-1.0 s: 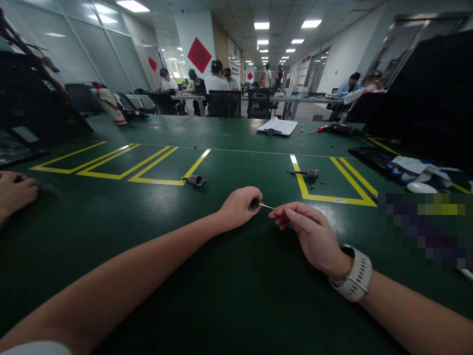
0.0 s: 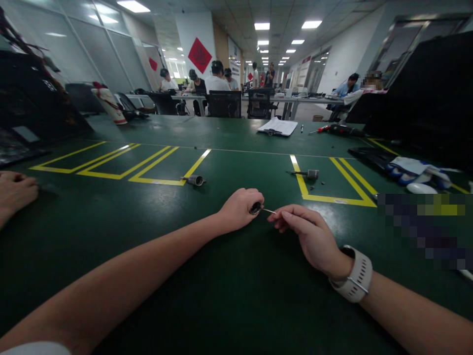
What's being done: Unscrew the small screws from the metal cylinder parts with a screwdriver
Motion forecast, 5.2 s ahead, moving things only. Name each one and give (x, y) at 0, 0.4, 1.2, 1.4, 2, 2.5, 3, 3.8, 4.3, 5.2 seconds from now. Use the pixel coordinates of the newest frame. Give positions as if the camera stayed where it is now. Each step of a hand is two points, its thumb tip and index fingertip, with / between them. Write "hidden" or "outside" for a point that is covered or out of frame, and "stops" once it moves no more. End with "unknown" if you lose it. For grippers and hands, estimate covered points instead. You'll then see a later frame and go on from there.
metal cylinder part: (255, 207) (255, 207) (255, 207) (256, 207) (255, 207) (254, 203) (253, 201) (245, 189) (247, 193) (246, 197)
purple-handled screwdriver: (286, 217) (286, 215) (287, 215) (288, 215) (289, 214) (287, 217) (292, 220) (294, 214) (275, 202) (273, 205)
left hand: (261, 208)/(259, 210) (264, 208)/(260, 210) (265, 210)/(260, 211) (262, 209)/(261, 210) (264, 209)/(260, 211) (259, 205)/(259, 205) (259, 204)/(257, 203) (246, 197)/(251, 190) (256, 199)/(251, 193) (256, 200)/(250, 200)
right hand: (282, 214)/(273, 218) (284, 210)/(276, 215) (287, 210)/(278, 215) (285, 212)/(275, 218) (289, 209)/(282, 214) (289, 213)/(284, 220) (287, 216)/(283, 227) (281, 211)/(277, 212) (271, 199)/(267, 202) (269, 203)/(264, 205)

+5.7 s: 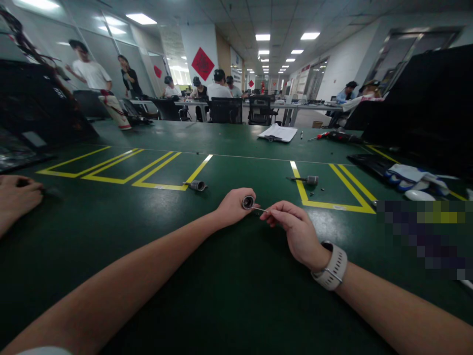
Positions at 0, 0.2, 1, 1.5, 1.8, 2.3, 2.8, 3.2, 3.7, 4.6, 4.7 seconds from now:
purple-handled screwdriver: (276, 214) (278, 215) (277, 210) (278, 210) (278, 212) (278, 210) (277, 213) (281, 212) (285, 215) (282, 233) (287, 248)
small dark screw: hidden hidden hidden hidden hidden hidden hidden (256, 208) (257, 207) (265, 220) (269, 223)
left hand: (259, 207)/(251, 206) (258, 205)/(251, 205) (258, 202)/(250, 203) (259, 204)/(251, 204) (258, 203)/(250, 204) (257, 204)/(250, 205) (258, 206)/(249, 207) (256, 206)/(250, 208) (254, 207)/(251, 207) (249, 201)/(253, 194) (252, 202)/(254, 194)
right hand: (272, 212)/(267, 216) (273, 212)/(268, 216) (274, 204)/(271, 208) (275, 203)/(273, 207) (274, 206)/(271, 211) (276, 206)/(273, 210) (275, 208)/(271, 211) (280, 208)/(277, 211) (284, 208)/(281, 216) (274, 248)/(281, 257) (274, 248)/(283, 256)

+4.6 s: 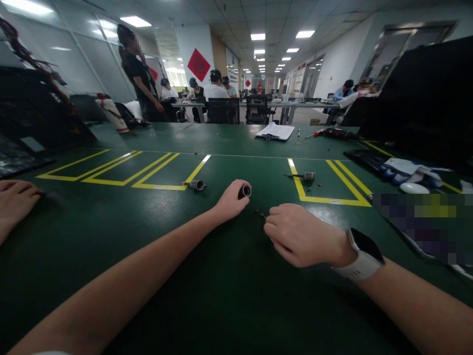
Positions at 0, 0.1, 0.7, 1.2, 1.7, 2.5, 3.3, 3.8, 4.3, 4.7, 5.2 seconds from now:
metal cylinder part: (245, 191) (246, 192) (245, 194) (244, 195) (243, 196) (247, 204) stops
purple-handled screwdriver: (278, 226) (284, 240) (283, 218) (283, 200) (279, 207) (277, 208) (278, 207) (277, 214) (280, 206) (278, 213) (280, 206)
left hand: (247, 198)/(250, 191) (250, 199)/(251, 191) (254, 200)/(248, 190) (256, 203)/(249, 195) (255, 203)/(250, 199) (255, 205)/(251, 206) stops
right hand: (271, 241)/(278, 249) (271, 240)/(279, 248) (274, 222)/(273, 223) (273, 202)/(274, 200) (268, 209)/(267, 207) (274, 206)/(273, 208) (276, 205)/(276, 205) (270, 212)/(268, 213) (277, 203)/(278, 203) (270, 214)/(269, 214) (277, 204)/(277, 203)

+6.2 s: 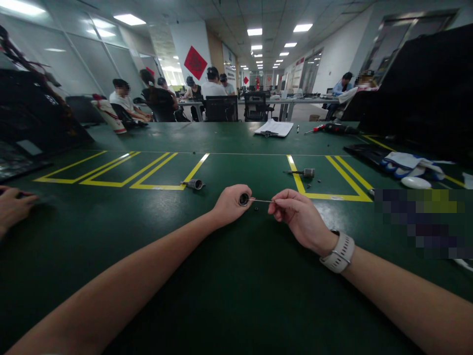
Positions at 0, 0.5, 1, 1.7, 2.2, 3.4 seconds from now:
small dark screw: hidden hidden hidden (252, 199) (253, 203) (264, 227)
left hand: (252, 199)/(248, 202) (251, 202)/(250, 205) (252, 201)/(250, 203) (252, 201)/(249, 203) (249, 204)/(250, 205) (247, 194)/(243, 193)
right hand: (276, 202)/(276, 202) (269, 209)/(269, 210) (271, 205)/(271, 206) (276, 200)/(277, 201) (274, 203)/(275, 204) (279, 197)/(281, 198)

